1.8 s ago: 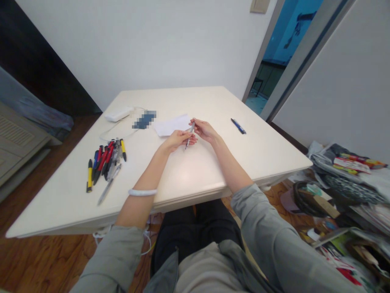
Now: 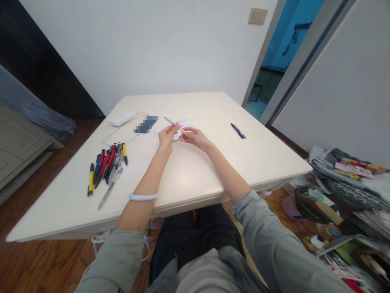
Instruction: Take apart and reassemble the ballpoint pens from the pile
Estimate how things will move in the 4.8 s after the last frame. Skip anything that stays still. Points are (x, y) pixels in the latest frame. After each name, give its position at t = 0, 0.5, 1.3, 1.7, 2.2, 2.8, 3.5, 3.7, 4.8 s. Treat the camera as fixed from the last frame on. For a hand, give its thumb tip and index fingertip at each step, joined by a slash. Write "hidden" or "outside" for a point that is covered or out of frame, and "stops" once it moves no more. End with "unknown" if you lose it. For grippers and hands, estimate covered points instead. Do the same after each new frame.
silver-white ballpoint pen: (175, 125) (189, 127) (188, 132) (194, 134) (192, 132) (193, 129) (196, 130) (195, 130) (193, 131)
white sheet of paper: (175, 129) (178, 130) (179, 135) (181, 135) stops
left hand: (181, 122)/(180, 126) (169, 132)/(169, 129) (176, 146)/(178, 142) (177, 146)/(177, 136) (178, 147)/(179, 138) stops
right hand: (180, 133)/(182, 131) (195, 123)/(197, 126) (198, 121)/(195, 124) (205, 126)/(201, 131) (204, 125)/(202, 129) (202, 119)/(192, 124) (184, 128)/(187, 132) (183, 130)/(188, 135) (185, 136)/(188, 136)

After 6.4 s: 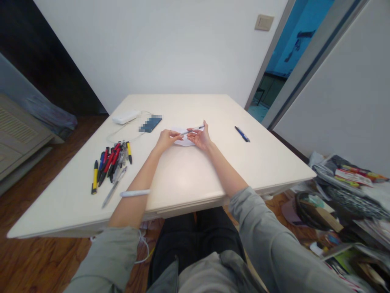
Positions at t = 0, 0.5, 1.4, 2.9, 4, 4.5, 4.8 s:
silver-white ballpoint pen: (192, 132) (191, 132) (200, 130) (233, 135) stops
yellow ballpoint pen (barrel): (129, 151) (129, 151) (129, 151) (129, 151) (158, 142) (179, 138) (181, 134)
left hand: (183, 136)/(183, 138) (182, 137)/(181, 135) (180, 133)/(178, 132) (161, 139)/(162, 139) (161, 139)/(159, 134) (180, 136)/(178, 131) (182, 131)/(178, 123)
right hand: (205, 121)/(188, 127) (200, 118)/(192, 126) (200, 132)/(198, 131) (204, 130)/(198, 129) (194, 136)/(190, 135) (188, 140)/(186, 138) (182, 133)/(183, 135)

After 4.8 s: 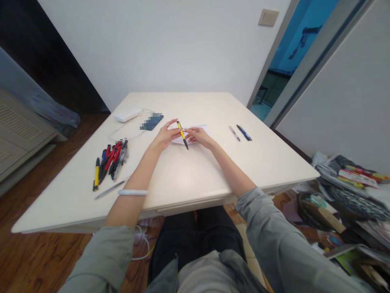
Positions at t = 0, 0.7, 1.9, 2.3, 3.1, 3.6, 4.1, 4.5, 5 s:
yellow ballpoint pen (barrel): (182, 132) (200, 133) (204, 131) (195, 127) (194, 127) (193, 134) (191, 136) (188, 135) (185, 136)
left hand: (183, 129)/(179, 121) (181, 135)/(181, 131) (194, 144)/(192, 140) (185, 130)/(182, 137) (182, 126)/(180, 134) (182, 132)/(179, 138) (180, 131)/(174, 140) (179, 125)/(178, 130) (179, 118)/(179, 124)
right hand: (183, 131)/(184, 133) (202, 116)/(201, 128) (212, 116)/(208, 129) (194, 122)/(193, 126) (190, 125)/(189, 126) (191, 133)/(193, 136) (189, 137)/(191, 142) (187, 134)/(185, 138) (180, 134)/(184, 140)

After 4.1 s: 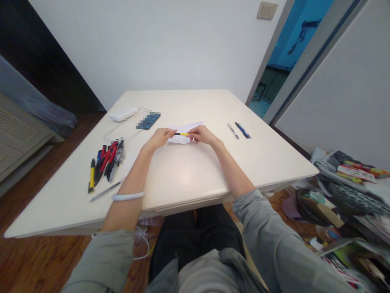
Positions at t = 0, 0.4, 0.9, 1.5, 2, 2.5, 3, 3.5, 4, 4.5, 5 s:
yellow ballpoint pen (barrel): (188, 135) (185, 133) (182, 135) (181, 135) (185, 141) (188, 139) (188, 139) (190, 139) (196, 141) (204, 141) (218, 138)
black pen grip tip section: hidden hidden hidden hidden hidden hidden hidden hidden (176, 126) (179, 124) (204, 130)
thin ink refill: hidden hidden hidden hidden hidden hidden hidden hidden hidden (192, 132) (210, 125)
left hand: (177, 130)/(171, 139) (175, 123)/(175, 128) (175, 116)/(176, 122) (175, 119)/(173, 125) (179, 121)/(176, 127) (179, 121)/(177, 127) (179, 120)/(177, 126) (178, 120)/(179, 123) (176, 121)/(179, 122) (179, 118)/(180, 121) (206, 125)/(201, 128)
right hand: (186, 136)/(188, 140) (184, 132)/(183, 136) (177, 133)/(181, 139) (176, 133)/(179, 139) (173, 138)/(181, 138) (174, 136)/(182, 137) (177, 135)/(182, 139) (178, 136)/(183, 138) (185, 134)/(184, 138) (192, 135)/(194, 137) (209, 127)/(210, 130)

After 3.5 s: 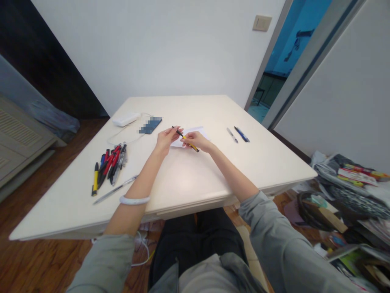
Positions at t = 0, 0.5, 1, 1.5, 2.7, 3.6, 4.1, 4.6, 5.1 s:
white sheet of paper: (190, 136) (190, 136) (190, 136) (188, 137) (169, 136) stops
yellow ballpoint pen (barrel): (191, 143) (197, 145) (204, 145) (218, 141) (214, 141) stops
black pen grip tip section: hidden (177, 131) (180, 129) (204, 135) (198, 138) (200, 139) stops
thin ink refill: hidden hidden (193, 136) (210, 129) (208, 130) (208, 132) (205, 134) (210, 132) (209, 133)
left hand: (179, 125)/(180, 128) (177, 126)/(180, 127) (180, 123)/(181, 126) (206, 129)/(202, 132) (198, 133)/(194, 135) (200, 132)/(199, 135) unknown
right hand: (179, 140)/(184, 142) (186, 138)/(185, 142) (193, 139)/(194, 141) (209, 131)/(210, 134) (206, 132)/(207, 134) (208, 134)/(208, 136) (205, 136)/(206, 139) (209, 133)/(209, 135) (209, 135)/(209, 136)

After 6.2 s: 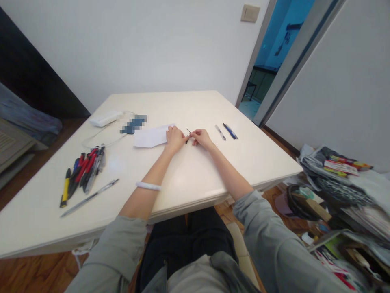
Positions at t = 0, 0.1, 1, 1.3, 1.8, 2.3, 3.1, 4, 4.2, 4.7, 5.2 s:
yellow ballpoint pen (barrel): (199, 142) (199, 143) (204, 145) (207, 143) (206, 142) (206, 140) (208, 138) stops
thin ink refill: (190, 133) (190, 133) (193, 130) (192, 132) (195, 138) stops
left hand: (189, 137)/(185, 139) (189, 137)/(185, 139) (191, 122)/(189, 123) (189, 126)/(187, 127) (194, 133)/(191, 134) (195, 130)/(193, 132) (195, 135)/(199, 133) (179, 129)/(179, 129) stops
right hand: (191, 135)/(191, 136) (190, 134)/(190, 136) (194, 137)/(195, 139) (199, 134)/(198, 137) (201, 135)/(198, 131) (199, 136)/(200, 135) (209, 137)/(204, 136) (205, 132)/(205, 129) (205, 133)/(205, 131) (215, 124)/(212, 128) (207, 135)/(207, 134)

